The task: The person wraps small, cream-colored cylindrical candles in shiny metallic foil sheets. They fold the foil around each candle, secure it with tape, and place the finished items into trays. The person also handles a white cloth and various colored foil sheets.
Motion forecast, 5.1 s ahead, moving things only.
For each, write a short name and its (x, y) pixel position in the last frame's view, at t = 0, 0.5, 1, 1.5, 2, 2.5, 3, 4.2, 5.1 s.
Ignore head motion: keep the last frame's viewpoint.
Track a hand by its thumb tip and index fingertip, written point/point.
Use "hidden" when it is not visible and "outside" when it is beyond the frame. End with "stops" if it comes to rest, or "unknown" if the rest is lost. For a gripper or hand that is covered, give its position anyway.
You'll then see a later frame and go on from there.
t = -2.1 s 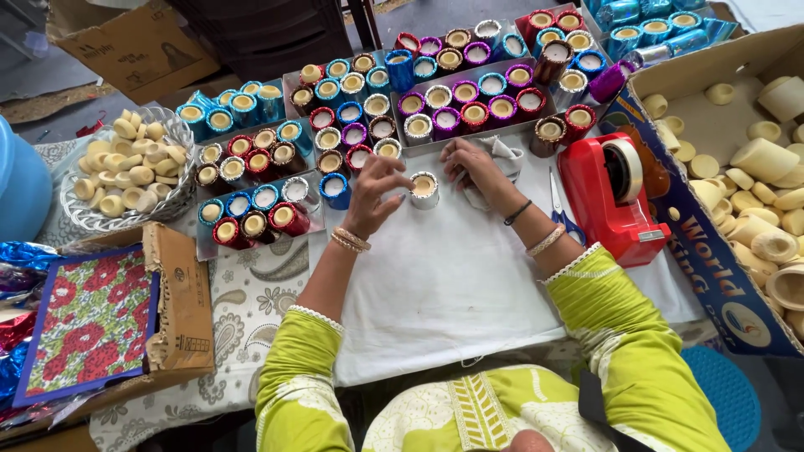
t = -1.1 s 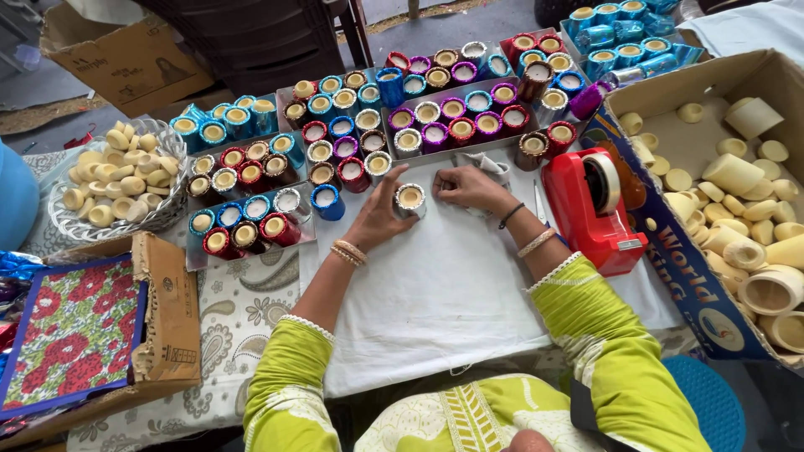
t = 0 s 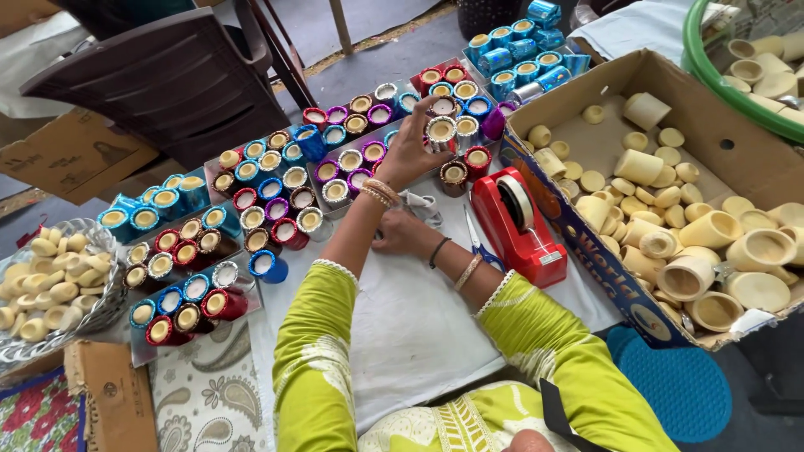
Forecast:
silver foil-wrapped candle: (440, 133) (451, 136) (452, 133) (453, 131) (456, 130) (454, 136) stops
left hand: (453, 158)/(438, 98) (463, 151)/(448, 105) (461, 151)/(448, 105) (462, 149)/(449, 106) (466, 153)/(455, 106) (465, 155)/(448, 113) (445, 153)/(426, 116) (384, 265)/(382, 247) (381, 262)/(382, 249)
right hand: (370, 243)/(372, 231) (371, 236)/(368, 221) (371, 237)/(367, 221) (368, 234)/(371, 227) (368, 238)/(368, 227) (370, 237)/(370, 228) (368, 241)/(358, 221) (463, 144)/(460, 119) (733, 216)/(761, 198)

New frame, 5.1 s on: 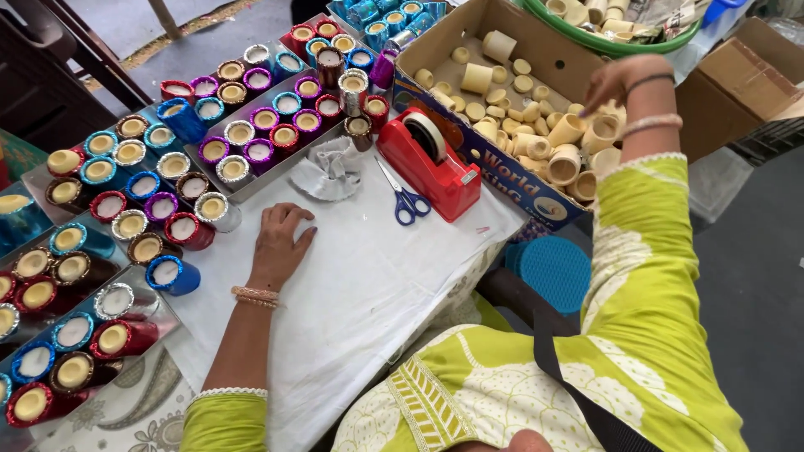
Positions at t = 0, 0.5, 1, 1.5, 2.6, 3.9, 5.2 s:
small white wiping cloth: (328, 171) (328, 171) (328, 171) (328, 171) (294, 173) (287, 246) (312, 218)
unwrapped cream candle: hidden (560, 103) (548, 96) (425, 93) (286, 218) (293, 240) (284, 211)
left hand: (312, 231)/(309, 217) (313, 230)/(312, 217) (310, 226)/(306, 217) (307, 211)/(304, 200) (308, 233)/(284, 202) (313, 245)/(297, 202) (300, 221)/(269, 194)
right hand: (578, 115)/(589, 99) (545, 100)/(543, 89) (542, 106)/(541, 86) (411, 111)/(398, 78) (308, 175)/(299, 165) (280, 229)/(290, 225) (297, 191)/(293, 200)

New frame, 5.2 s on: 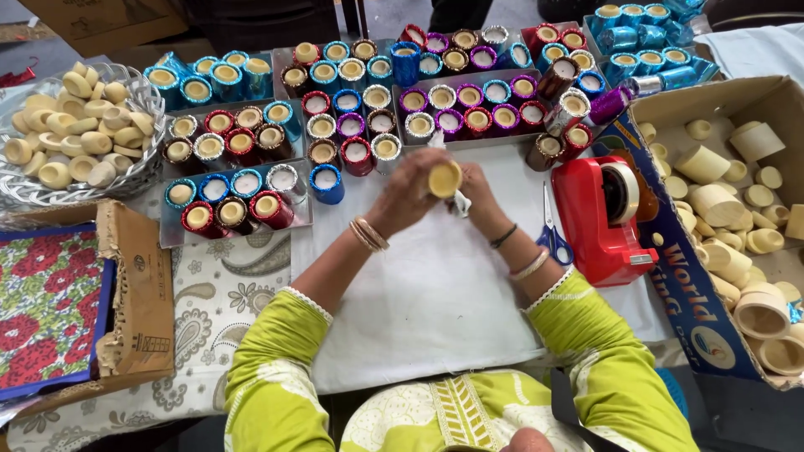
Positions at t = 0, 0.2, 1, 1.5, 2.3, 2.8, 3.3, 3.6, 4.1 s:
small white wiping cloth: (457, 198) (461, 187) (476, 169) (525, 183) stops
unwrapped cream candle: (443, 180) (441, 173) (428, 178) (414, 196) stops
left hand: (449, 196)/(444, 159) (457, 201)/(445, 152) (434, 199)/(434, 159) (418, 202)/(412, 154) outside outside outside outside outside
right hand: (455, 167)/(445, 173) (461, 151)/(444, 159) (480, 177)/(498, 173) (450, 141)/(459, 160) (437, 148)/(456, 169) (434, 152)/(453, 165) (438, 156)/(456, 166) (443, 160)/(457, 166) (446, 159)/(459, 165)

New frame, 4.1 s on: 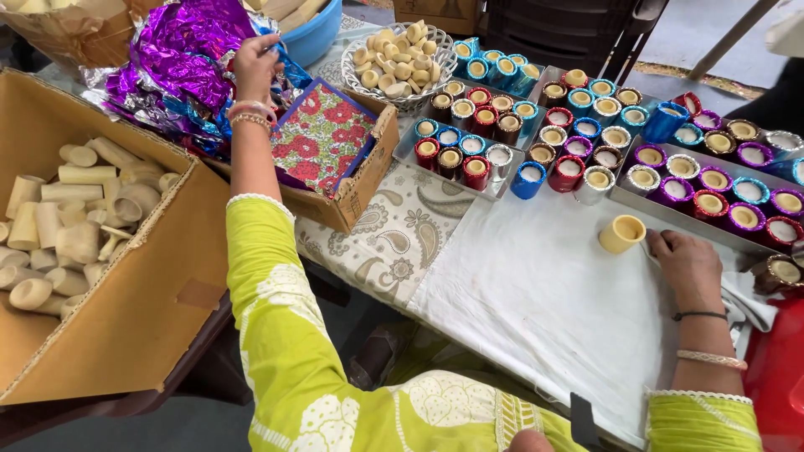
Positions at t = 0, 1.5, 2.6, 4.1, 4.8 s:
red foil sheet: hidden hidden hidden (225, 26) (395, 116)
blue and silver foil sheet: (289, 72) (308, 75) (298, 74) (311, 110) (314, 92)
large crumpled purple foil sheet: (182, 56) (182, 56) (182, 56) (192, 36) (210, 21)
left hand: (281, 52)/(282, 38) (279, 43)/(284, 36) (297, 73)/(301, 74) (214, 9)/(215, 14) (397, 120)/(400, 99)
right hand: (648, 233)/(656, 248) (645, 236)/(654, 247) (434, 158)/(435, 137) (350, 155)/(344, 150) (388, 127)/(399, 81)

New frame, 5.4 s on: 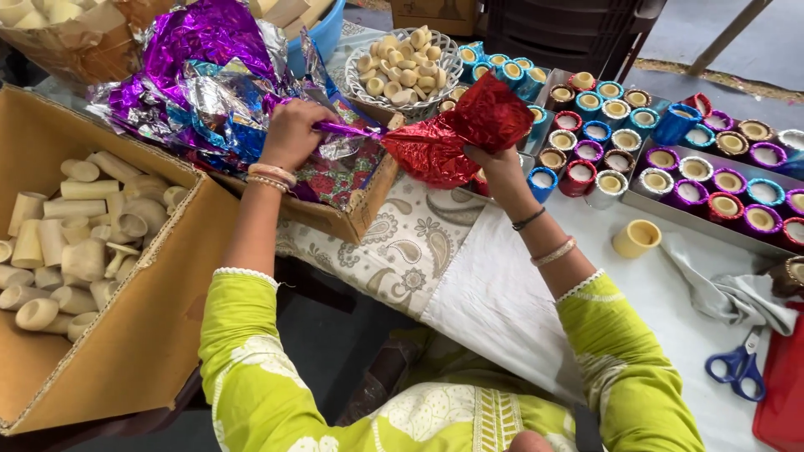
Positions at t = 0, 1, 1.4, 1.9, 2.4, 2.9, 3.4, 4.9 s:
red foil sheet: (459, 132) outside (608, 168) (555, 189) (552, 187) (531, 187) (524, 177) (274, 149)
purple and silver foil sheet: (345, 131) (590, 246) (571, 275) (604, 269) (604, 269) (604, 269) (604, 269) (389, 215)
left hand: (328, 132)/(335, 122) (554, 224)/(578, 201) (561, 230)/(575, 205) (546, 204)/(533, 143) (463, 165)/(486, 157) (496, 201)/(505, 178) (492, 201)/(502, 159) (245, 178)/(243, 156)
right hand: (466, 149)/(474, 124) outside (609, 212)/(620, 186) (558, 190)/(584, 216) (566, 191)/(566, 185) (575, 194)/(577, 174) (576, 190)/(569, 175) (360, 173)/(364, 170)

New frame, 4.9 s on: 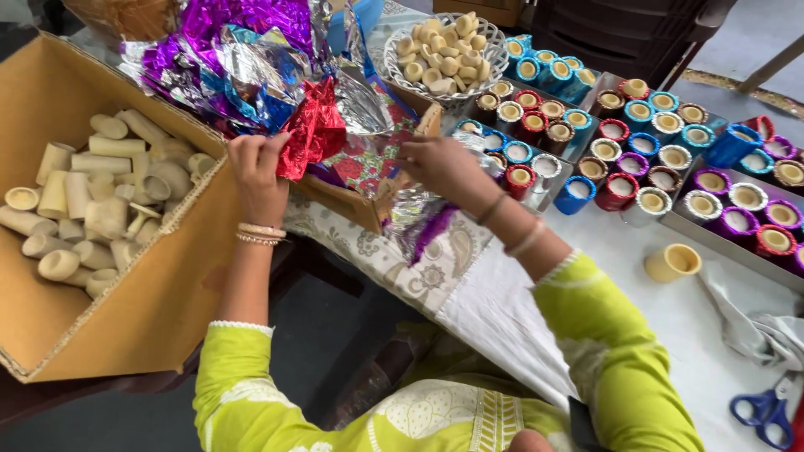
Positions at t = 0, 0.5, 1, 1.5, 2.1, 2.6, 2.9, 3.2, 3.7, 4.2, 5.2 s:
red foil sheet: (314, 128) (317, 126) (341, 148) hidden hidden hidden hidden hidden hidden hidden hidden
purple and silver foil sheet: (427, 213) (394, 219) (408, 215) (423, 220) (549, 233) (796, 194) (801, 197) (775, 185) (800, 150) (781, 133) (772, 286)
floral pad with blue border: (367, 157) (373, 128) (381, 114) (381, 132) (398, 139) stops
left hand: (281, 154)/(283, 132) (299, 163)/(314, 143) (338, 176)/(346, 167) (343, 190)/(341, 188) (449, 168)/(443, 156) (680, 165)/(698, 145) (682, 169)/(690, 147) (661, 127)/(648, 122) (642, 121)/(636, 133) (607, 102)/(600, 118) (687, 230)/(698, 206)
right hand: (397, 164)/(400, 161) (351, 181)/(363, 151) (364, 166)/(375, 132) (372, 175)/(366, 157) (511, 146)/(511, 136) (791, 176)/outside (748, 193)/outside outside (802, 186)/outside outside (765, 218)/(777, 206)

